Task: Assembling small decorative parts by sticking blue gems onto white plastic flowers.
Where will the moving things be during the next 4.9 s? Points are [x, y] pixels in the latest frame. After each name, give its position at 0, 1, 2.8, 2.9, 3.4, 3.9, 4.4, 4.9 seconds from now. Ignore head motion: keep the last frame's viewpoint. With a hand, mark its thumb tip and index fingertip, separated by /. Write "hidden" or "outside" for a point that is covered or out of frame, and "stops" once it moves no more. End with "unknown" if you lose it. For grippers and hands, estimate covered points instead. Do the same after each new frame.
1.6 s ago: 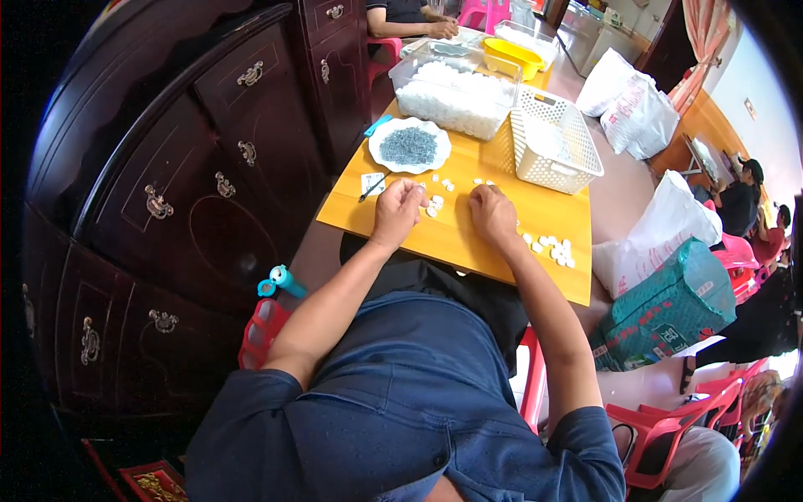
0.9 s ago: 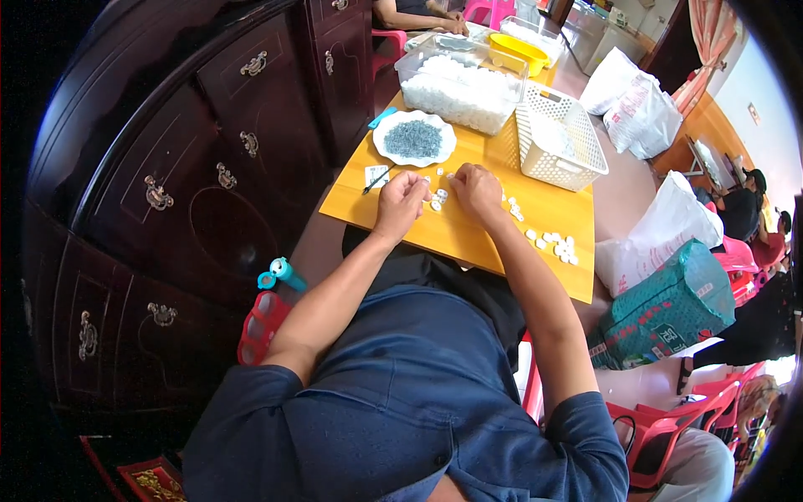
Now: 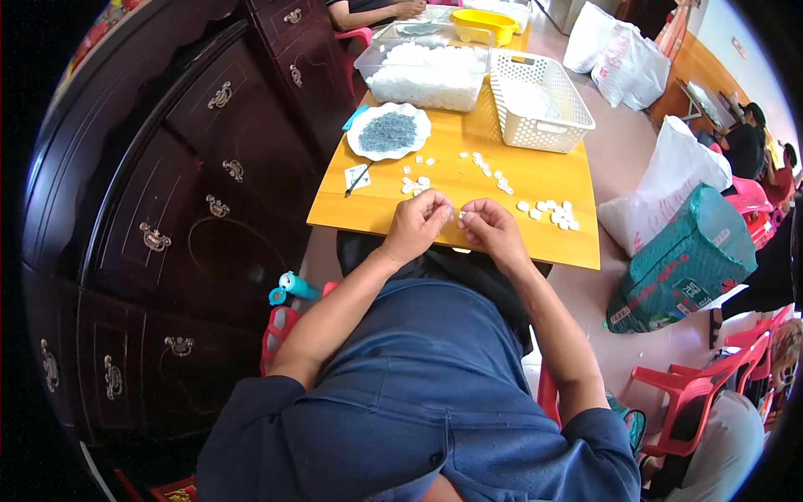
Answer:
left hand: [449, 210]/[448, 211] [449, 214]/[450, 217] [449, 219]/[447, 218] [450, 219]/[446, 218] [450, 220]/[448, 221] [438, 207]/[441, 205] [416, 204]/[419, 193] [419, 206]/[419, 201]

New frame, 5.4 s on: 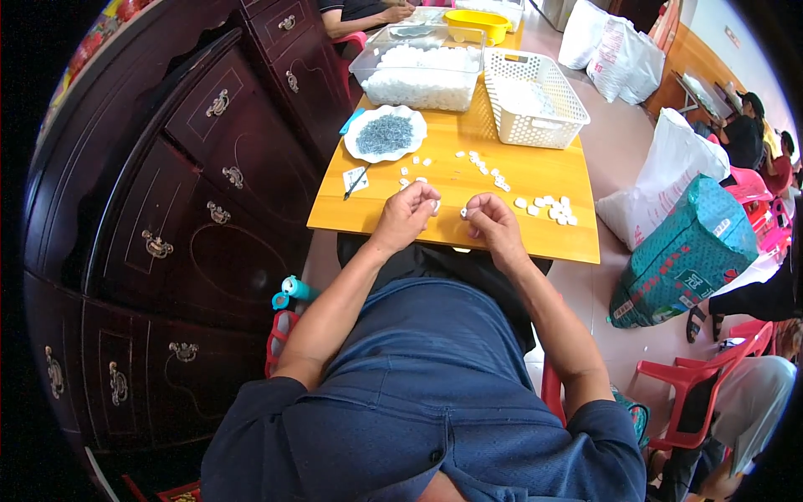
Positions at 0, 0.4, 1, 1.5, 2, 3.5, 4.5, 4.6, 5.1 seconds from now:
round white plastic cap: [435, 206] [444, 207] [445, 206] [447, 208] [449, 208] [452, 214] [450, 218] stops
left hand: [435, 202]/[436, 198] [445, 212]/[445, 204] [447, 212]/[451, 201] [449, 217]/[450, 201] [452, 218]/[451, 201] [453, 222]/[456, 207] stops
right hand: [469, 212]/[470, 208] [468, 213]/[469, 205] [476, 203]/[476, 203] [474, 207]/[474, 208] [468, 210]/[465, 205] [462, 217]/[459, 215] [460, 213]/[452, 217] [462, 212]/[453, 217] [459, 214]/[451, 225]

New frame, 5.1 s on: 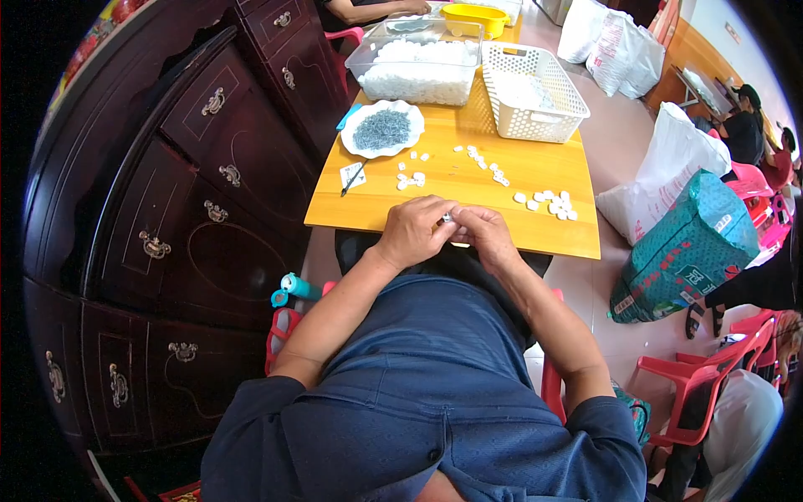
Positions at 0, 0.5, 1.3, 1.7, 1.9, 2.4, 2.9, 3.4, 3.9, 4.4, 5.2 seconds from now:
round white plastic cap: [448, 218] [448, 219] [470, 212] [511, 213] [528, 210] stops
small white plastic insert: hidden hidden hidden hidden hidden hidden hidden hidden hidden [465, 187] [449, 206]
left hand: [452, 223]/[454, 205] [451, 222]/[453, 207] [454, 224]/[453, 207] [452, 177]/[450, 170] [452, 175]/[450, 173] [413, 186]/[410, 185] [392, 179]/[391, 176] [398, 183]/[398, 179] [405, 185]/[404, 179] [427, 192]/[426, 185] [440, 204]/[437, 195]
right hand: [457, 209]/[449, 220] [457, 211]/[450, 220] [476, 206]/[476, 216] [516, 206]/[521, 211] [534, 202]/[541, 208] [510, 194]/[516, 197] [426, 189]/[427, 186] [436, 198]/[440, 195] [437, 199]/[450, 197] [458, 195]/[460, 195] [454, 207]/[453, 205]

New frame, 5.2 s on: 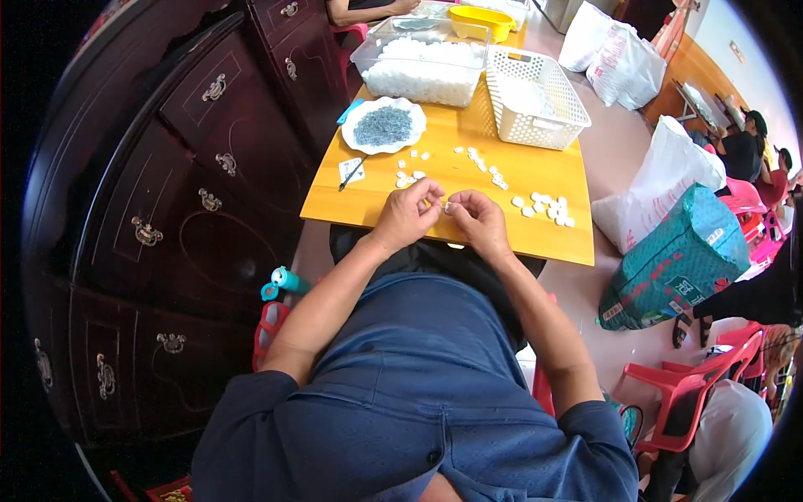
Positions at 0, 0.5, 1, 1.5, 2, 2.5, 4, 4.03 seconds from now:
round white plastic cap: [419, 174] [419, 174] [419, 174] [424, 182] [429, 189] stops
left hand: [439, 203]/[437, 194] [440, 206]/[439, 197] [416, 190]/[418, 173] [418, 179]/[419, 176] [429, 192]/[431, 185] stops

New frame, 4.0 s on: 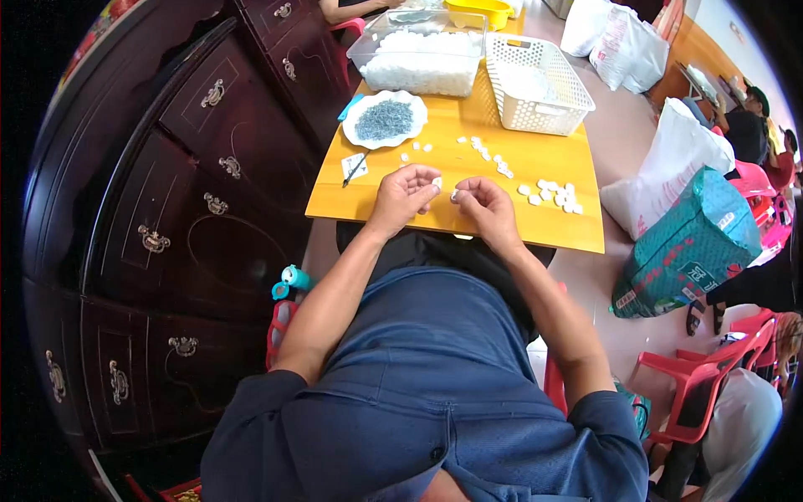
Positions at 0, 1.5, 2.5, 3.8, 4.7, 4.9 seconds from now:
round white plastic cap: [437, 183] [448, 196] [448, 200] [467, 191] hidden hidden
left hand: [438, 187]/[439, 178] [447, 201]/[451, 190] [452, 205]/[454, 185] [443, 201]/[442, 187] [431, 181]/[427, 181] [440, 181]/[436, 181]
right hand: [459, 195]/[458, 192] [456, 197]/[455, 196] [457, 191]/[451, 203] [475, 187]/[471, 195] [531, 182]/[535, 186] [527, 180]/[531, 182]

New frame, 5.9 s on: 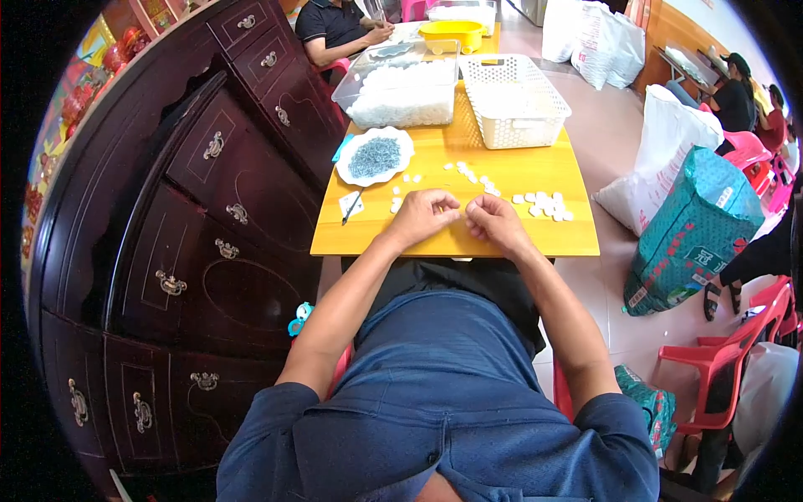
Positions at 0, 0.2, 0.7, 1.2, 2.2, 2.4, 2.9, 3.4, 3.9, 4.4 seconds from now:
small white plastic insert: [465, 209] [471, 209] [469, 215] [456, 217] [446, 227] [445, 229] [444, 232] [446, 227] [447, 226] [449, 220]
round white plastic cap: [394, 208] [394, 208] [394, 208] [394, 208] [394, 208] [394, 208] [394, 208] [394, 207] [394, 205] [413, 210]
left hand: [454, 213]/[451, 208] [445, 192]/[442, 188] [448, 187]/[442, 186] [437, 226]/[437, 225] [441, 226]/[440, 219] [441, 226]/[441, 220] [443, 230]/[443, 224] [415, 216]/[415, 204] [394, 206]/[387, 202] [416, 214]/[416, 207]
right hand: [468, 207]/[468, 214] [469, 205]/[469, 213] [468, 206]/[469, 214] [459, 214]/[457, 215] [449, 228]/[449, 224] [448, 228]/[449, 226] [448, 230]/[450, 230] [449, 226]/[450, 225] [449, 225]/[450, 224] [452, 219]/[452, 218]

